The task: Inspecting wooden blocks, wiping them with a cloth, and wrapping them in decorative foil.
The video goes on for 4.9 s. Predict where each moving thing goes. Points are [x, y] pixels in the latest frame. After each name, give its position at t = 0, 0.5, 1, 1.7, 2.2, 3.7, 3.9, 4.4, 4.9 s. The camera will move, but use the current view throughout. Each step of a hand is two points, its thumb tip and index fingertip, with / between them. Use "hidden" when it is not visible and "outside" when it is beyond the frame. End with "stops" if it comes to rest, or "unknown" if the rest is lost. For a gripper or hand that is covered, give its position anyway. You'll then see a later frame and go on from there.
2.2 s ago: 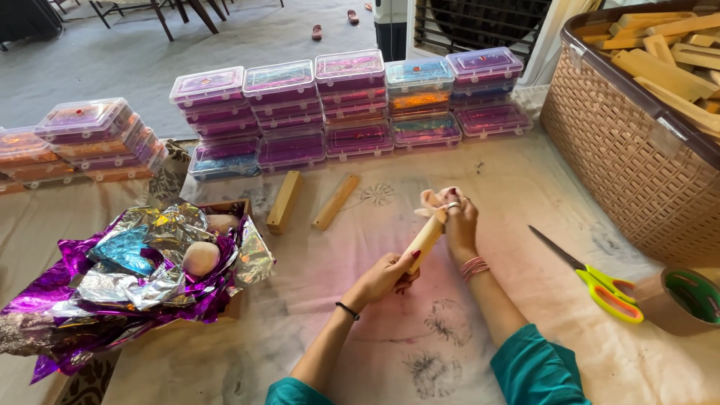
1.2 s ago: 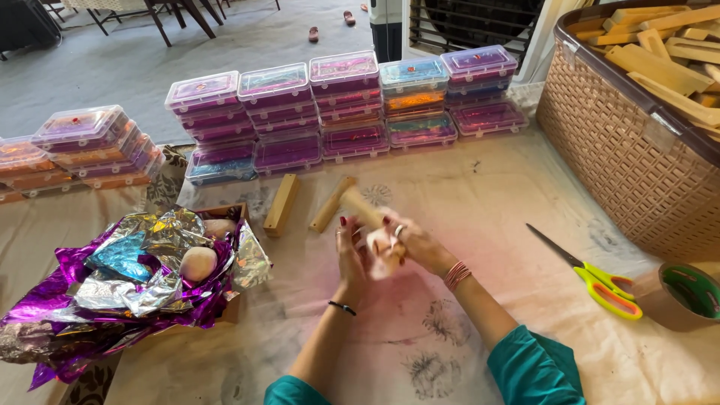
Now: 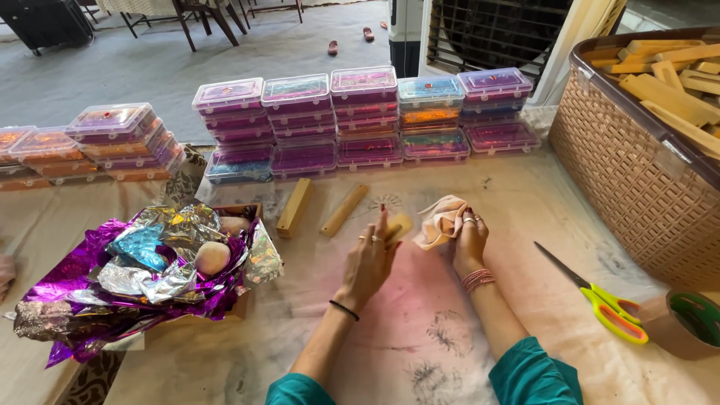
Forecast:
slotted wooden block: [394, 231] [363, 246] [363, 246] [363, 246] [344, 257] [313, 243] stops
slotted wooden block: [344, 209] [344, 209] [352, 208] [360, 204] [435, 226] [404, 232] [402, 239] [397, 247] [396, 244]
pale pink wiping cloth: [440, 222] [438, 223] [434, 225] [435, 222] [423, 220] [452, 212] [416, 217] stops
left hand: [401, 244]/[386, 210] [339, 223]/[328, 207] [350, 235]/[325, 207] [346, 220]/[342, 212] [394, 258]/[393, 234] [418, 262]/[393, 231] [406, 256]/[394, 239] [401, 256]/[392, 241] [400, 256]/[393, 240]
right hand: [469, 210]/[461, 206] [464, 210]/[458, 212] [460, 210]/[453, 215] [466, 206]/[461, 204] [450, 207]/[446, 213] [450, 220]/[467, 196] [418, 232]/[419, 214] [408, 248]/[403, 234] [408, 248]/[403, 233]

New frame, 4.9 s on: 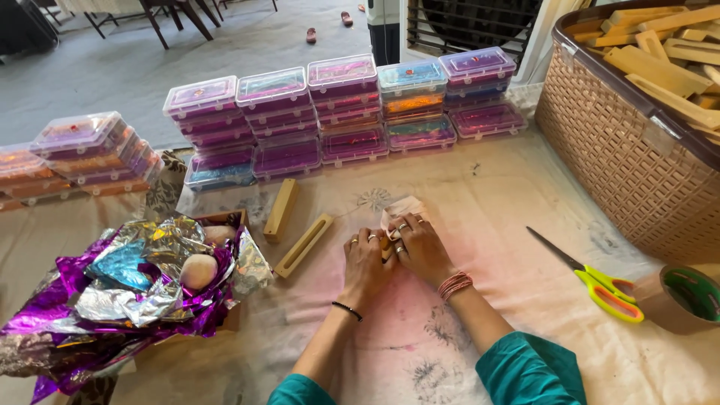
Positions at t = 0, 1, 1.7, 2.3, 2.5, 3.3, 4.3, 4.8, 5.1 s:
slotted wooden block: [386, 240] [401, 228] stops
pale pink wiping cloth: [404, 214] [399, 219] [411, 207] [405, 217] [406, 217] [406, 216] [424, 201] [426, 201] [420, 203]
right hand: [399, 242]/[393, 227] [400, 246]/[394, 237] [410, 233]/[403, 232] [394, 250]/[386, 240] [394, 250]/[387, 240] [394, 251]/[386, 239] [413, 235]/[407, 224] [414, 236]/[410, 223] [407, 238]/[404, 227]

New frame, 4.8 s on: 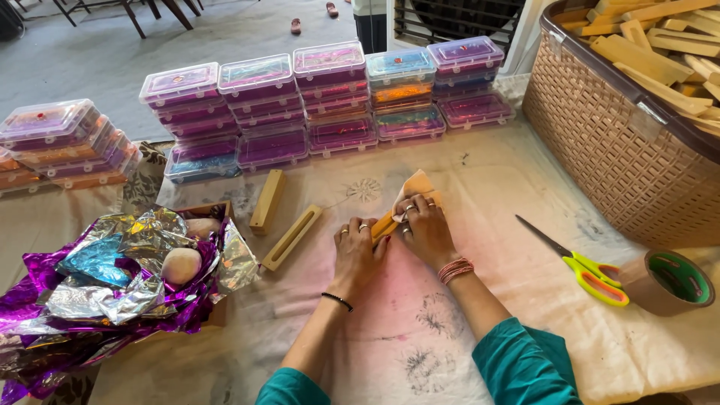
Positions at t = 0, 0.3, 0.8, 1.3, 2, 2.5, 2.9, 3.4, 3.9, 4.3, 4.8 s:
slotted wooden block: [394, 217] [391, 219] [393, 219] [401, 211] [397, 210] [400, 209] [400, 208] [396, 211] [393, 208] [388, 213] [380, 208]
pale pink wiping cloth: [417, 190] [411, 192] [408, 196] [421, 191] [406, 199] [418, 193] [418, 193] [418, 196] [417, 197] [411, 201] [399, 195]
left hand: [387, 239]/[374, 222] [386, 239]/[375, 221] [386, 239]/[375, 222] [388, 240]/[377, 223] [386, 239]/[380, 222] [389, 237]/[379, 220] [388, 236]/[380, 221] [394, 240]/[382, 220] [391, 238]/[380, 215] [390, 239]/[379, 215] [368, 216]/[370, 212]
right hand: [406, 225]/[401, 212] [398, 227]/[396, 216] [409, 216]/[403, 202] [418, 213]/[408, 210] [403, 228]/[395, 224] [404, 226]/[400, 213] [405, 226]/[399, 215] [406, 223]/[400, 213] [404, 224]/[398, 213] [402, 232]/[394, 222] [389, 227]/[379, 217]

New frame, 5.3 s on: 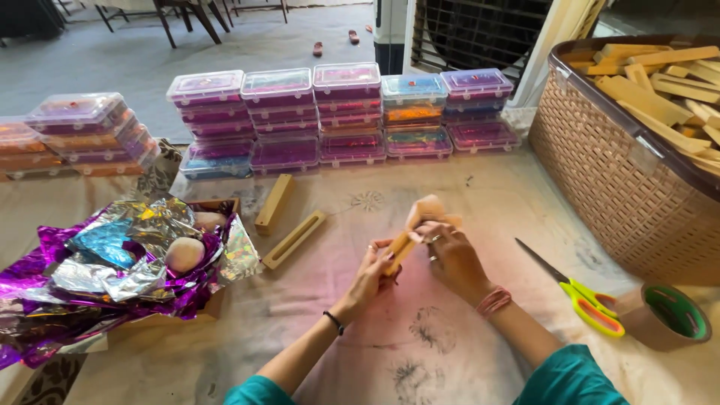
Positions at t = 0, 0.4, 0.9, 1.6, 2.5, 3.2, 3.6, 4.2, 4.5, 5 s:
pale pink wiping cloth: [431, 215] [410, 230] [406, 235] [423, 230] [422, 250] stops
left hand: [388, 256]/[391, 245] [373, 247]/[385, 240] [374, 250]/[386, 245] [379, 252]/[392, 247] [383, 258]/[391, 251] [387, 259]/[395, 252] stops
right hand: [433, 248]/[418, 232] [413, 271]/[397, 255] [410, 275]/[394, 264] [424, 272]/[410, 244] [410, 283]/[402, 261] stops

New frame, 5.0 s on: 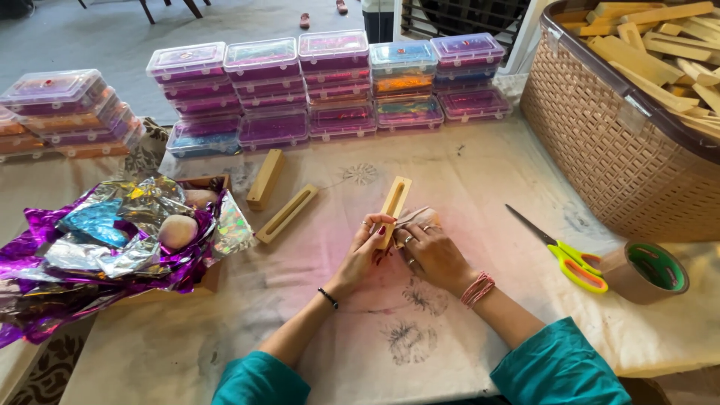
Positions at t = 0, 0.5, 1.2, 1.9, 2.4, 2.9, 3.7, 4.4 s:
slotted wooden block: [391, 211] [392, 213] [395, 214] [404, 215] [412, 225] [404, 233] [399, 227] [399, 237]
left hand: [384, 227]/[391, 222] [384, 228]/[392, 222] [388, 233]/[396, 226] [392, 238]/[397, 213] [390, 239]/[403, 222] [387, 244]/[402, 225] [379, 228]/[395, 220] [388, 230]/[406, 230]
right hand: [406, 252]/[398, 232] [405, 251]/[399, 233] [405, 252]/[400, 233] [414, 240]/[397, 232] [415, 235]/[401, 222] [434, 221]/[426, 212] [426, 224]/[416, 212] [430, 219]/[428, 203]

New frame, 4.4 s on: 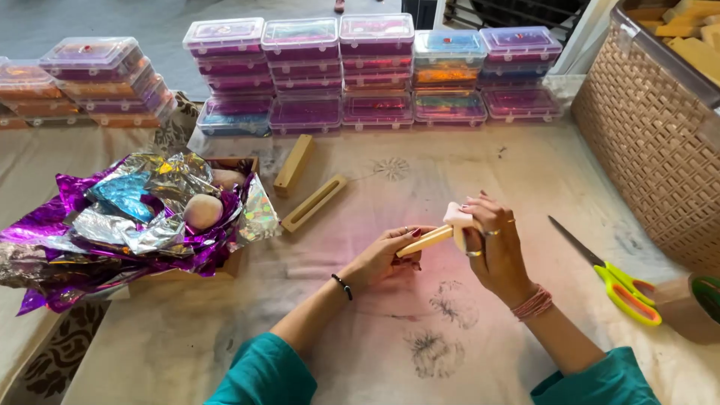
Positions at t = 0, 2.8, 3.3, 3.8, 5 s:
slotted wooden block: [429, 239] [338, 193] [337, 192] [326, 184] [331, 199]
pale pink wiping cloth: [459, 216] [534, 207] stops
left hand: [417, 231]/[436, 232] [337, 212]/[327, 192] [335, 212]/[325, 189] [318, 202]/[306, 185] [313, 212]/[302, 204]

